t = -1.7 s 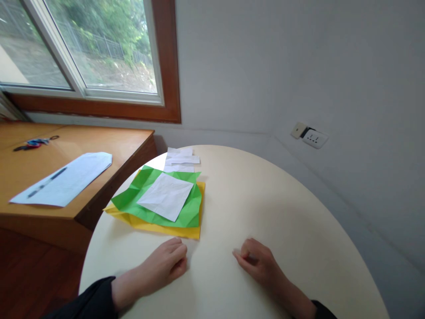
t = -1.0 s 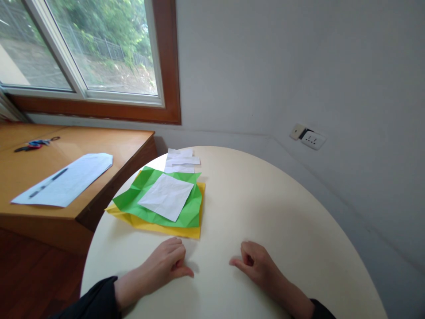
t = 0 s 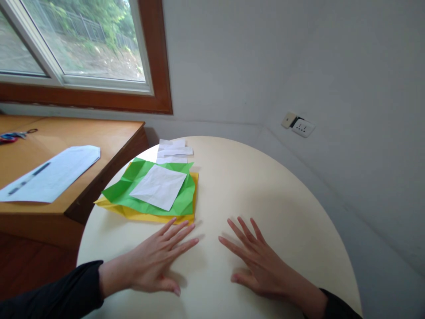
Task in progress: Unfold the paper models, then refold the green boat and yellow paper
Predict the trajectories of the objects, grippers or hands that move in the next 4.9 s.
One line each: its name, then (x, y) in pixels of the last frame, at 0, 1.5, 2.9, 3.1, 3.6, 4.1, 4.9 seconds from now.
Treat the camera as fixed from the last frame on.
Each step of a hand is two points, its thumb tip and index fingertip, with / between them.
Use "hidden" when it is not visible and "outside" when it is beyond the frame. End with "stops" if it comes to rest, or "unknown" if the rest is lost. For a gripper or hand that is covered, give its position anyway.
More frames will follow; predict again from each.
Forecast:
left hand: (179, 296)/(201, 240) (186, 287)/(205, 243) (180, 268)/(198, 245) (166, 240)/(180, 227) (156, 211)/(160, 189) (156, 209)/(164, 185) (165, 205)/(169, 190)
right hand: (232, 275)/(219, 239) (228, 278)/(215, 244) (229, 277)/(215, 245) (229, 278)/(215, 245) (237, 268)/(221, 248) (238, 268)/(220, 250) (200, 179)/(202, 174)

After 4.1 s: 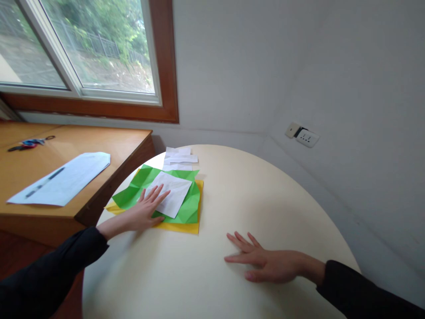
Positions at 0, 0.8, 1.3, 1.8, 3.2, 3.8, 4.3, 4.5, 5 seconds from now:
green paper sheet: (161, 195) (162, 191) (161, 192) (213, 159) (253, 212) (250, 217) (246, 222) stops
white square paper: (168, 193) (167, 194) (164, 192) (140, 173) (162, 197) stops
yellow paper sheet: (158, 207) (159, 201) stops
left hand: (161, 215)/(170, 191) (170, 212)/(174, 197) (163, 205)/(173, 197) (132, 198)/(129, 178) (234, 239)/(251, 231) (244, 235)/(240, 215) (245, 240)/(242, 216) (245, 240)/(244, 219) (245, 241)/(245, 219)
right hand: (244, 281)/(225, 260) (205, 187)/(207, 182) (193, 187)/(194, 174) (241, 156)/(247, 142) (272, 219)/(257, 213) (243, 264)/(238, 235) (294, 260)/(287, 241) (274, 236)/(253, 221) (242, 192)/(229, 197)

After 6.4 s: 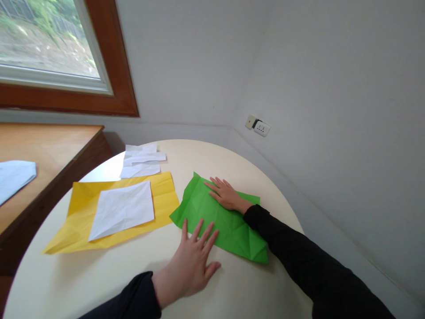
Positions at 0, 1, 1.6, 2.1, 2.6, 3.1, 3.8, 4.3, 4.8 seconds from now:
left hand: (220, 264)/(221, 232) (221, 270)/(221, 238) (222, 274)/(222, 244) stops
right hand: (209, 193)/(205, 183) (208, 202)/(201, 192) (208, 214)/(200, 201) (214, 200)/(212, 179) (215, 219)/(212, 184) (220, 204)/(220, 176) (220, 214)/(208, 205) (221, 233)/(209, 215) (225, 209)/(218, 193)

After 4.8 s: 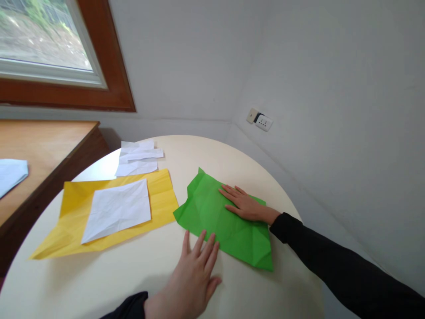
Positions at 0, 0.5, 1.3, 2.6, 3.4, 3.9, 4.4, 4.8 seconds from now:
green paper sheet: (224, 219) (223, 216) (218, 225) (221, 225) (214, 217) (204, 229) (199, 231) (200, 233)
left hand: (223, 276)/(221, 245) (218, 274)/(214, 239) (211, 258)/(205, 230) (203, 251)/(204, 231) (190, 238)/(185, 217) (176, 230)/(176, 215) (173, 227)/(171, 214) (170, 228)/(170, 221)
right hand: (225, 207)/(218, 191) (228, 194)/(229, 182) (229, 197)/(230, 185) (236, 194)/(232, 184) (237, 199)/(239, 187) (232, 211)/(230, 194) (229, 216)/(226, 206) (228, 217)/(226, 203)

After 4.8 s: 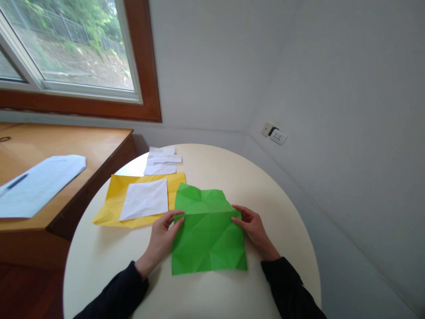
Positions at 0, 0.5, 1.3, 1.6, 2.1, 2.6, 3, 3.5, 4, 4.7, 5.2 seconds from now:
green paper sheet: (207, 224) (207, 224) (209, 211) (208, 217) (211, 218) (205, 223) (210, 234) (218, 228) (210, 219) (205, 214) (213, 216)
left hand: (184, 219)/(184, 214) (182, 218)/(183, 215) (179, 221)/(182, 220) (177, 219)/(181, 221) (179, 223)/(182, 225) (177, 220)/(179, 220) (184, 223)/(180, 210) (196, 232)/(197, 227) (188, 219)/(187, 216) (181, 213)/(175, 203) (188, 223)/(192, 222)
right hand: (232, 218)/(232, 207) (234, 219)/(235, 213) (241, 218)/(244, 212) (240, 219)/(242, 214) (243, 217)/(247, 206) (230, 229)/(228, 220) (237, 218)/(234, 216) (244, 211)/(240, 210) (235, 218)/(231, 209) (229, 222)/(232, 199) (237, 214)/(240, 196)

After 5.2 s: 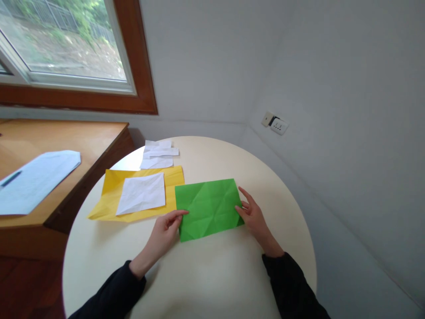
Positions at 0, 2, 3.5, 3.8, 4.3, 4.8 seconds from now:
green paper sheet: (210, 208) (220, 224) stops
left hand: (184, 216)/(189, 215) (220, 243)/(223, 227) (219, 240)/(225, 225) (208, 220)/(211, 222) (195, 208)/(196, 214) (194, 207)/(195, 213)
right hand: (235, 206)/(238, 187) (204, 209)/(207, 217) (236, 187)/(247, 198) (237, 184)/(247, 200) (209, 219)/(222, 230) (202, 235)/(205, 226)

